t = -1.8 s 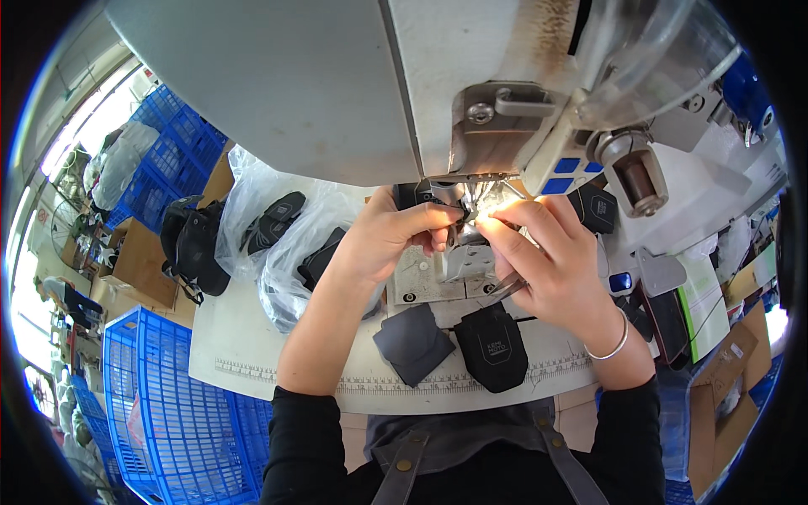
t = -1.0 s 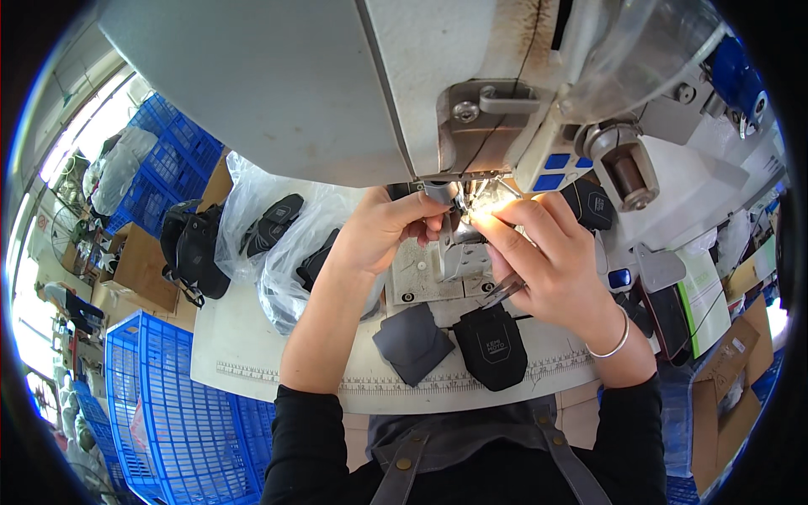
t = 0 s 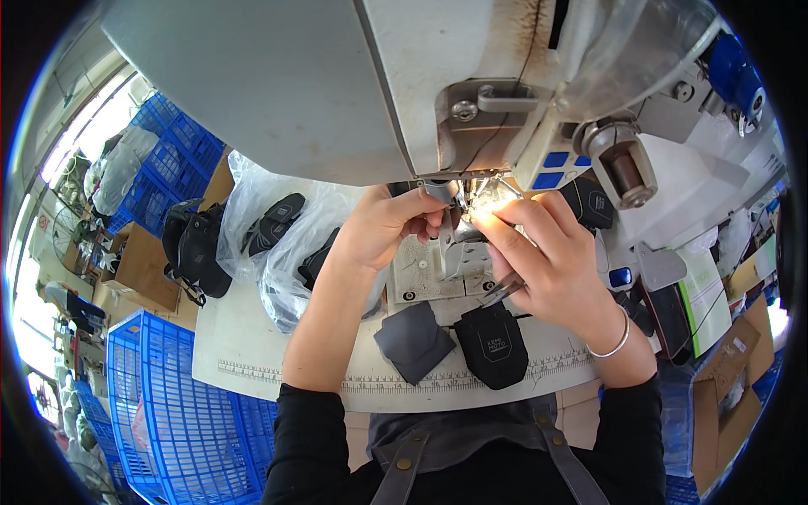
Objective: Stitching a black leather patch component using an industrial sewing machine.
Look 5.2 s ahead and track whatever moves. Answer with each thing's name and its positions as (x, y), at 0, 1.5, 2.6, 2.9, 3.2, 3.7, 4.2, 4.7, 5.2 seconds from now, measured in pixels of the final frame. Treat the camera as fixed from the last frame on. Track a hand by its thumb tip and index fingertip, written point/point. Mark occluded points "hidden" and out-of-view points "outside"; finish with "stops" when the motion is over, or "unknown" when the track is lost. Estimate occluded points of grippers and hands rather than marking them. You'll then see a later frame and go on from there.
black leather logo patch with lining: (409, 192) (418, 358) (453, 368) (469, 349) (461, 348) (468, 358) (428, 339) (237, 197) (275, 196)
metal thread snips: (504, 290) (536, 327) (528, 324) (541, 330) (548, 339) (543, 344) (555, 341) (595, 319) (593, 323)
left hand: (437, 196)/(437, 204) (403, 324)/(414, 299) (429, 334)/(447, 321) (419, 333)/(431, 295) (462, 358)/(461, 338) (464, 375)/(462, 352) (415, 337)/(424, 316) (244, 215)/(242, 203) (278, 209)/(283, 202)
right hand: (508, 256)/(492, 220) (490, 342)/(494, 320) (496, 345)/(500, 300) (492, 353)/(511, 344) (494, 357)/(507, 317) (492, 359)/(493, 346) (512, 340)/(513, 309) (564, 310)/(561, 304) (563, 315)/(560, 311)

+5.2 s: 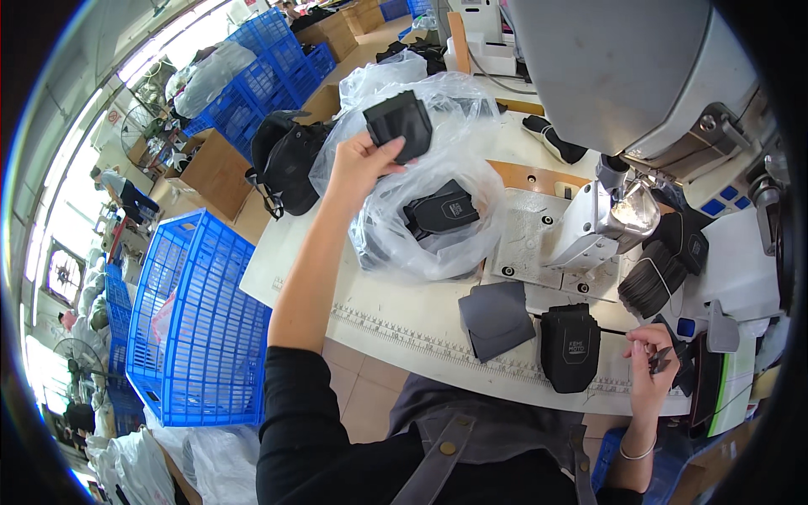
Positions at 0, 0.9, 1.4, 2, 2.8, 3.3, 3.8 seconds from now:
black leather logo patch with lining: (399, 126) (409, 147) (409, 147) hidden hidden hidden hidden
metal thread snips: (658, 360) (653, 366) (663, 364) (656, 362) (673, 356) (601, 356) (620, 357)
small stack of sewn black patches: (442, 210) (442, 210) (450, 207) (392, 124) (401, 145) stops
grey fabric lining piece: (496, 319) (496, 319) (496, 319) (496, 319) (507, 317) (504, 316) (521, 309)
left hand: (400, 140)/(404, 135) (388, 134)/(392, 122) (449, 234)/(449, 187) (371, 101)/(403, 117) (494, 328)/(492, 290) (484, 309)/(483, 291) (510, 321)/(520, 295)
right hand: (637, 342)/(635, 337) (635, 350)/(633, 346) (644, 348)/(642, 342) (637, 349)/(635, 344) (656, 338)/(655, 331) (574, 362)/(594, 324) (589, 354)/(604, 332)

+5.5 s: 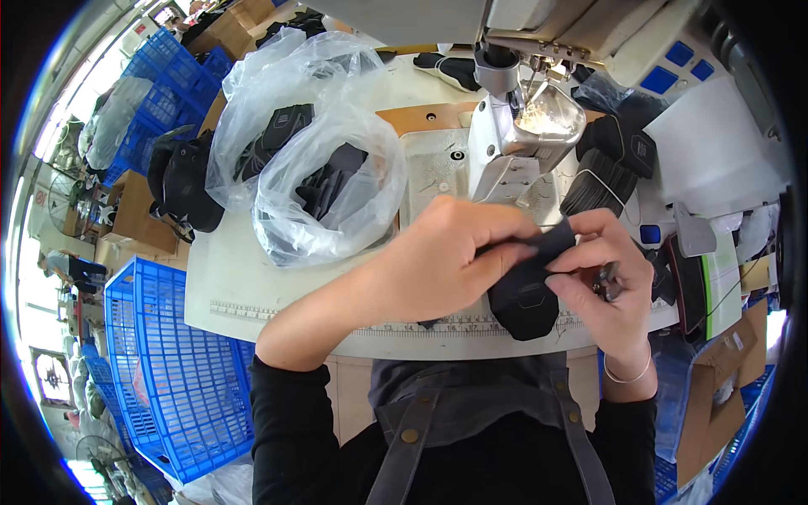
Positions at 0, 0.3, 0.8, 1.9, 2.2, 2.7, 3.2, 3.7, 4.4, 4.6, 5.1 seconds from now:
metal thread snips: (606, 282) (598, 286) (609, 303) (606, 304) (604, 306) (603, 304) (610, 305) (615, 309) (612, 318) (612, 317) (609, 295)
grey fabric lining piece: (550, 240) (547, 257) (546, 249) hidden hidden (526, 211) (528, 227) (536, 232) (529, 223) (530, 222) (530, 239)
black leather KEMI MOTO patch: (528, 275) (525, 287) (523, 278) (519, 293) (518, 291) (506, 263) (525, 281) (513, 273) (508, 272) (508, 270) (510, 282)
left hand: (517, 257)/(530, 243) (514, 271)/(529, 260) (521, 297)/(519, 275) (524, 278)/(511, 266) (518, 277)/(508, 261) (500, 234)/(489, 221) (523, 267)/(517, 247) (515, 250)/(507, 232) (507, 253)/(502, 222) (509, 252)/(504, 222) (509, 270)/(499, 243)
right hand: (556, 273)/(565, 263) (548, 284)/(558, 272) (552, 299)/(570, 278) (561, 305)/(570, 292) (555, 301)/(568, 285) (559, 312)/(549, 286) (570, 304)/(564, 297) (577, 298)/(564, 302) (567, 305)/(556, 300) (568, 304)/(554, 301) (564, 294)/(559, 292)

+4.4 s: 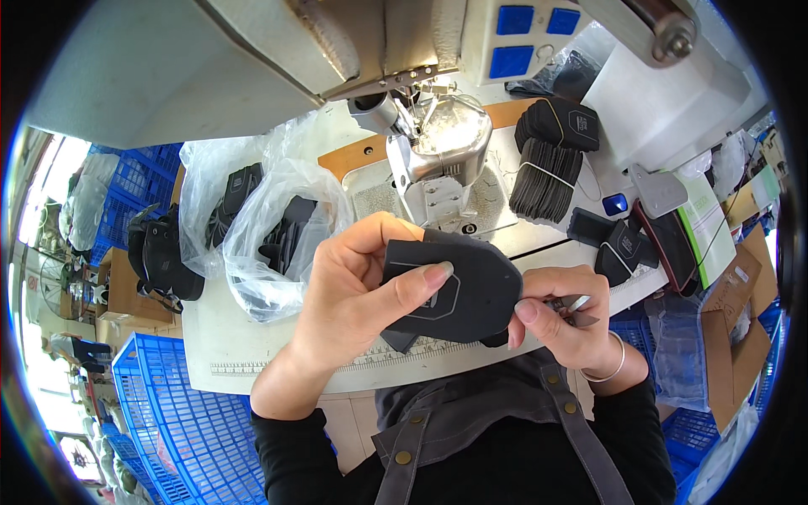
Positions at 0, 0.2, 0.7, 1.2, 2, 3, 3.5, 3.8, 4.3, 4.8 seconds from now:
metal thread snips: (571, 309) (571, 308) (561, 288) (567, 304) (565, 312) (557, 301) (531, 266) (508, 204) (497, 178) (496, 180)
black leather KEMI MOTO patch: (449, 290) (449, 289) (453, 300) (456, 291) (455, 290) (452, 293) (434, 276) (414, 224) (400, 198) (396, 201)
left hand: (438, 275)/(430, 246) (440, 274)/(432, 245) (445, 290)/(430, 268) (457, 278)/(438, 250) (457, 273)/(463, 268) (458, 276)/(458, 276) (445, 254)/(441, 249) (416, 192)/(413, 191) (406, 161)/(410, 147) (405, 158)/(416, 158)
right hand: (520, 308)/(507, 305) (520, 306)/(506, 307) (511, 299)/(508, 297) (513, 300)/(516, 298) (510, 302)/(517, 300) (502, 301)/(510, 301) (476, 272)/(492, 271) (453, 217)/(465, 226) (444, 188)/(450, 211) (446, 189)/(451, 212)

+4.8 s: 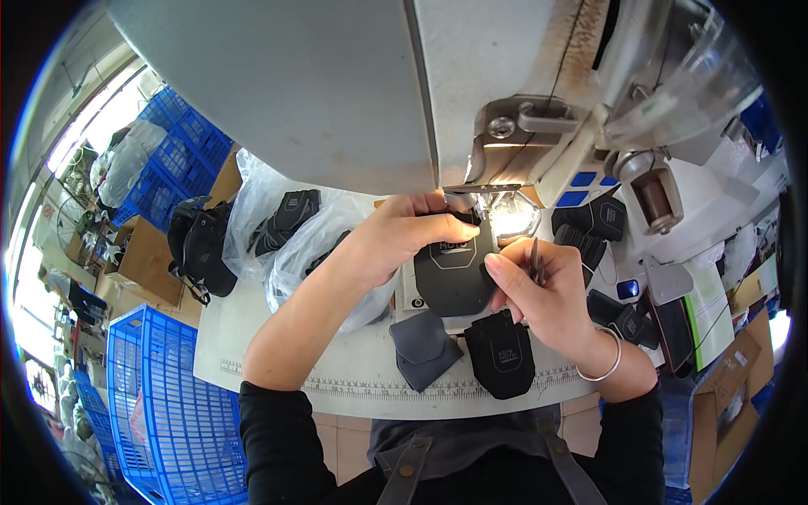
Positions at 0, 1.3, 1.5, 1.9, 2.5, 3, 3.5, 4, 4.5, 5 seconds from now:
metal thread snips: (535, 261) (533, 262) (535, 260) (533, 265) (538, 261) (512, 308) (507, 309) (511, 300) stops
grey fabric lining piece: hidden hidden hidden (453, 306) (457, 301) (410, 248) (408, 242) (408, 232) hidden hidden
black leather KEMI MOTO patch: (453, 263) (452, 257) (454, 255) (450, 254) (455, 249) (454, 251) (450, 243) (449, 236) (442, 223) (443, 221)
left hand: (469, 229)/(476, 231) (462, 226)/(467, 219) (461, 242)/(467, 234) (464, 249)/(466, 235) (456, 261)/(465, 268) (466, 272)/(474, 262) (466, 258)/(474, 252) (465, 247)/(472, 229) (457, 214)/(468, 206) (456, 214)/(469, 207)
right hand: (495, 262)/(494, 280) (493, 257)/(491, 278) (495, 255)/(491, 275) (492, 266)/(491, 284) (496, 259)/(491, 274) (519, 268)/(516, 251) (512, 267)/(508, 256) (512, 263)/(508, 251) (511, 252)/(503, 234) (514, 257)/(506, 234)

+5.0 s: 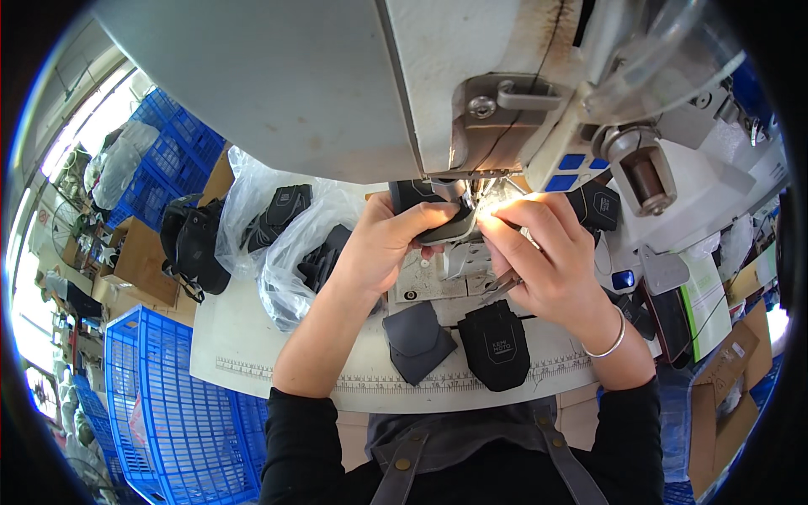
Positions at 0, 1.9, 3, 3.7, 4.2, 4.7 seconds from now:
metal thread snips: (502, 285) hidden (490, 292) (500, 283) (516, 306) (492, 316)
grey fabric lining piece: hidden (369, 299) (372, 306) (371, 322) (466, 332) (430, 349)
black leather KEMI MOTO patch: (431, 212) (406, 276) (407, 282) (412, 306) (422, 344) (422, 349)
left hand: (444, 205)/(457, 198) (435, 290)/(435, 281) (434, 296)/(437, 281) (442, 326)/(441, 292) (443, 369)/(437, 333) (401, 330)/(410, 317)
right hand: (504, 247)/(495, 223) (772, 258)/(762, 246) (480, 310)/(480, 278) (479, 283)/(466, 269) (498, 321)/(508, 260) (478, 331)/(491, 308)

